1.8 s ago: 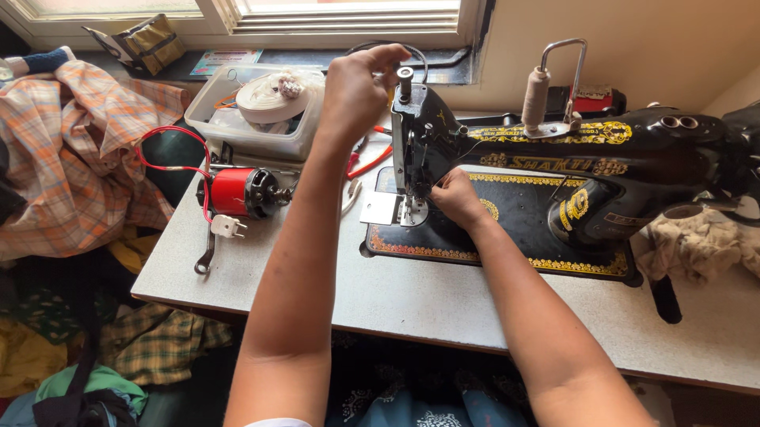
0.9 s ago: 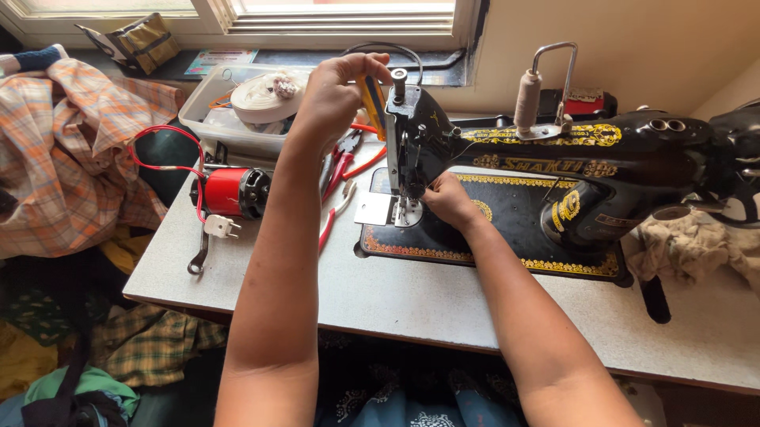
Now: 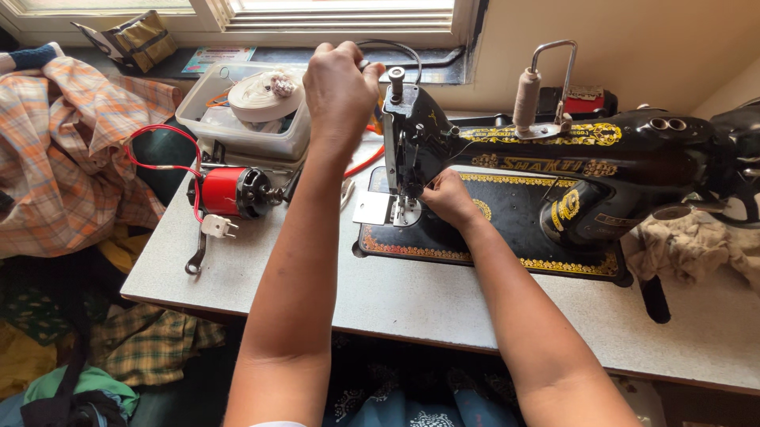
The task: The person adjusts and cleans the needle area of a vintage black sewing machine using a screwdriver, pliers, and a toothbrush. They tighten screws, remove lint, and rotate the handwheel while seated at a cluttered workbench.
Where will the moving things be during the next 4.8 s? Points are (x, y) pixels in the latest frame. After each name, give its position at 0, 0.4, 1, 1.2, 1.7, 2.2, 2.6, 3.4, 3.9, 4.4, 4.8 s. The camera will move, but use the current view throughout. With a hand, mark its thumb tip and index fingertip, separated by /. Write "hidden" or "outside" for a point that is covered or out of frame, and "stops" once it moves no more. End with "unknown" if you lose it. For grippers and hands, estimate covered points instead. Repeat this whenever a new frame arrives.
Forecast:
yellow and blue screwdriver: (378, 116) (379, 87) (384, 80) (385, 77) (380, 108) (374, 109) (375, 106) (379, 102) hidden hidden hidden
left hand: (383, 67)/(364, 63) (386, 79)/(399, 64) (388, 66)/(369, 58) (388, 71)/(396, 55) (402, 61)/(381, 61) (357, 82)/(387, 65) (393, 61)/(377, 62) (405, 66)/(384, 63) (392, 72)/(416, 54) (398, 56)/(399, 56) (399, 62)/(420, 39)
right hand: (408, 186)/(407, 185) (421, 186)/(410, 188) (413, 185)/(420, 193) (424, 184)/(417, 185) (412, 183)/(405, 178) (406, 181)/(403, 180) (412, 184)/(406, 184) (418, 183)/(416, 187) (421, 182)/(408, 173) (417, 179)/(413, 180) (424, 185)/(411, 181)

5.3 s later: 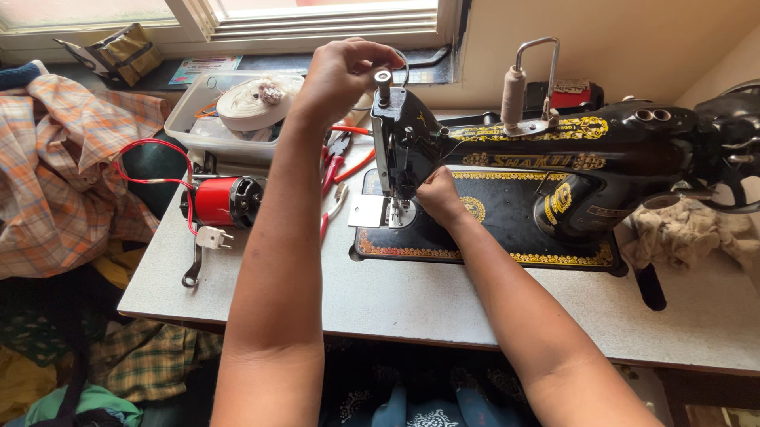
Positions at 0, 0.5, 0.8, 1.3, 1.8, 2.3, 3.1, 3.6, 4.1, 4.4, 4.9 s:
left hand: (388, 79)/(404, 60) (391, 61)/(404, 47) (397, 55)/(402, 40) (392, 63)/(390, 49) (401, 59)/(395, 45) (402, 70)/(398, 51) (387, 76)/(400, 58) (388, 60)/(384, 56) (387, 64)/(401, 53) (401, 56)/(395, 51) (398, 62)/(391, 54)
right hand: (409, 182)/(407, 186) (416, 185)/(405, 182) (413, 183)/(407, 185) (421, 190)/(427, 196) (419, 185)/(419, 193) (418, 184)/(418, 194) (415, 184)/(410, 188) (401, 178)/(411, 190) (411, 178)/(403, 178) (413, 180)/(403, 176) (415, 181)/(407, 183)

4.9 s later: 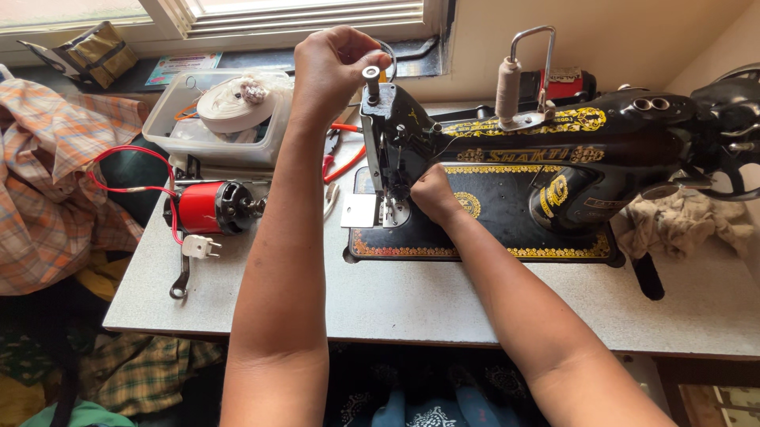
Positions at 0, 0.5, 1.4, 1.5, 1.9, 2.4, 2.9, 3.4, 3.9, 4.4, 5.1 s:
left hand: (386, 58)/(378, 51) (365, 70)/(382, 60) (383, 66)/(376, 52) (389, 61)/(380, 49) (370, 71)/(392, 52) (383, 58)/(386, 50) (369, 52)/(377, 50) (383, 58)/(376, 58) (376, 54)/(384, 52) (372, 59)/(379, 51) (367, 78)/(368, 57)
right hand: (408, 180)/(400, 182) (401, 178)/(395, 179) (408, 180)/(400, 181) (406, 180)/(399, 184) (404, 182)/(397, 185) (394, 178)/(399, 188) (403, 178)/(397, 180) (401, 182)/(404, 191) (401, 180)/(394, 181) (397, 180)/(394, 177) (390, 180)/(387, 175)

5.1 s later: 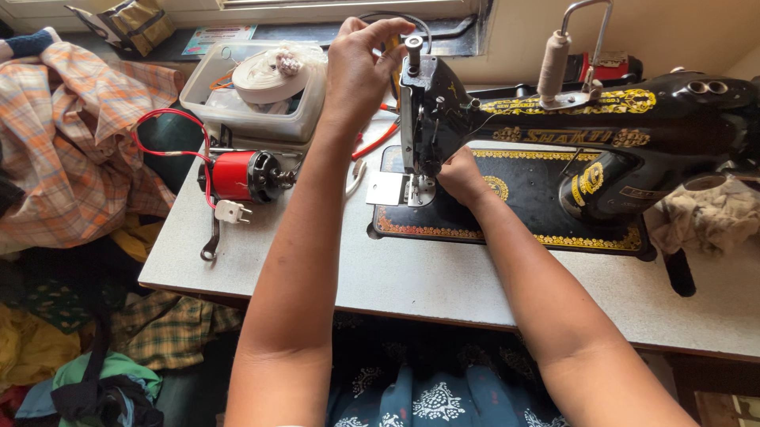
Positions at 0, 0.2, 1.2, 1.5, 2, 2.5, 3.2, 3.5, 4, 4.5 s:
yellow and blue screwdriver: (395, 74) (397, 58) (389, 162) (399, 159) (407, 161) (398, 143) (419, 154) (421, 156) hidden hidden
left hand: (407, 48)/(410, 25) (406, 49)/(416, 30) (377, 112)/(359, 104) (393, 118)/(374, 108) (413, 129)/(400, 110) (418, 133)/(387, 96) (418, 127)/(404, 121) (398, 148)/(419, 113) (422, 127)/(404, 109) (431, 133)/(408, 130)
right hand: (419, 158)/(417, 153) (419, 159)/(416, 153) (450, 185)/(437, 184) (433, 193)/(428, 188) (422, 200)/(418, 189) (412, 196)/(416, 184) (413, 197)/(417, 185) (417, 199)/(414, 186) (417, 201)/(418, 187) (420, 202)/(423, 192)

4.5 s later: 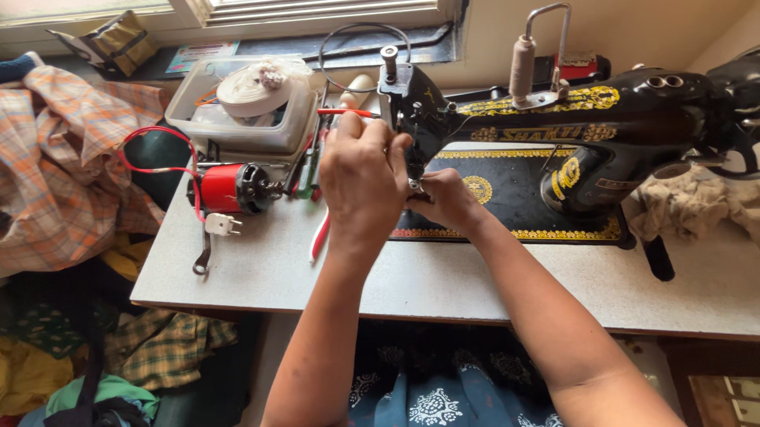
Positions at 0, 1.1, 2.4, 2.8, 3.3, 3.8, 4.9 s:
yellow and blue screwdriver: hidden hidden (399, 158) (391, 165) (400, 167) (393, 161) (297, 233)
left hand: (407, 135)/(386, 133) (412, 147)/(399, 128) (387, 140)/(388, 102) (389, 137)/(363, 113) (384, 144)/(395, 94) (391, 132)/(372, 124) (289, 258)/(280, 260)
right hand: (406, 203)/(408, 194) (409, 190)/(415, 190) (401, 189)/(398, 186) (403, 190)/(400, 183) (400, 191)/(403, 181) (402, 193)/(399, 181) (451, 150)/(444, 149)

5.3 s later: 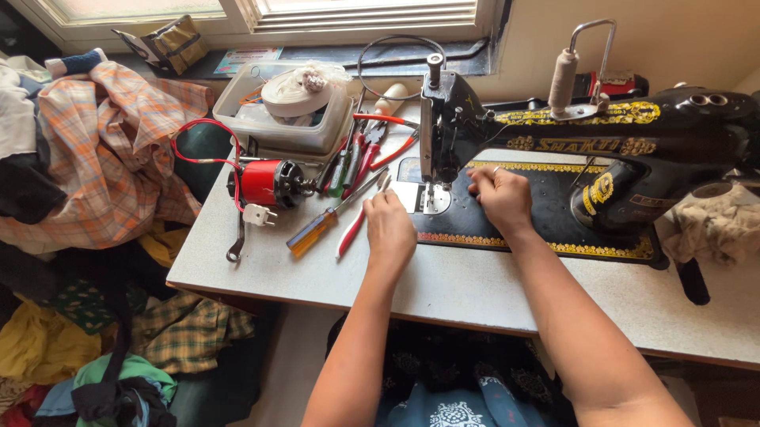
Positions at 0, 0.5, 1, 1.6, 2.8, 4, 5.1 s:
red and white toothbrush: (355, 223) (355, 223) (355, 223) (355, 223) (403, 232) (418, 201) (397, 209)
left hand: (395, 218)/(390, 197) (395, 202)/(397, 192) (390, 209)/(394, 199) (394, 222)/(398, 209) (394, 258)/(400, 242) (412, 205)/(412, 195) (408, 216)/(409, 205)
right hand: (475, 173)/(468, 171) (456, 189)/(457, 185) (546, 159)/(543, 157) (488, 185)/(475, 175) (469, 172)/(473, 171) (467, 177)/(468, 170) (462, 178)/(467, 172)

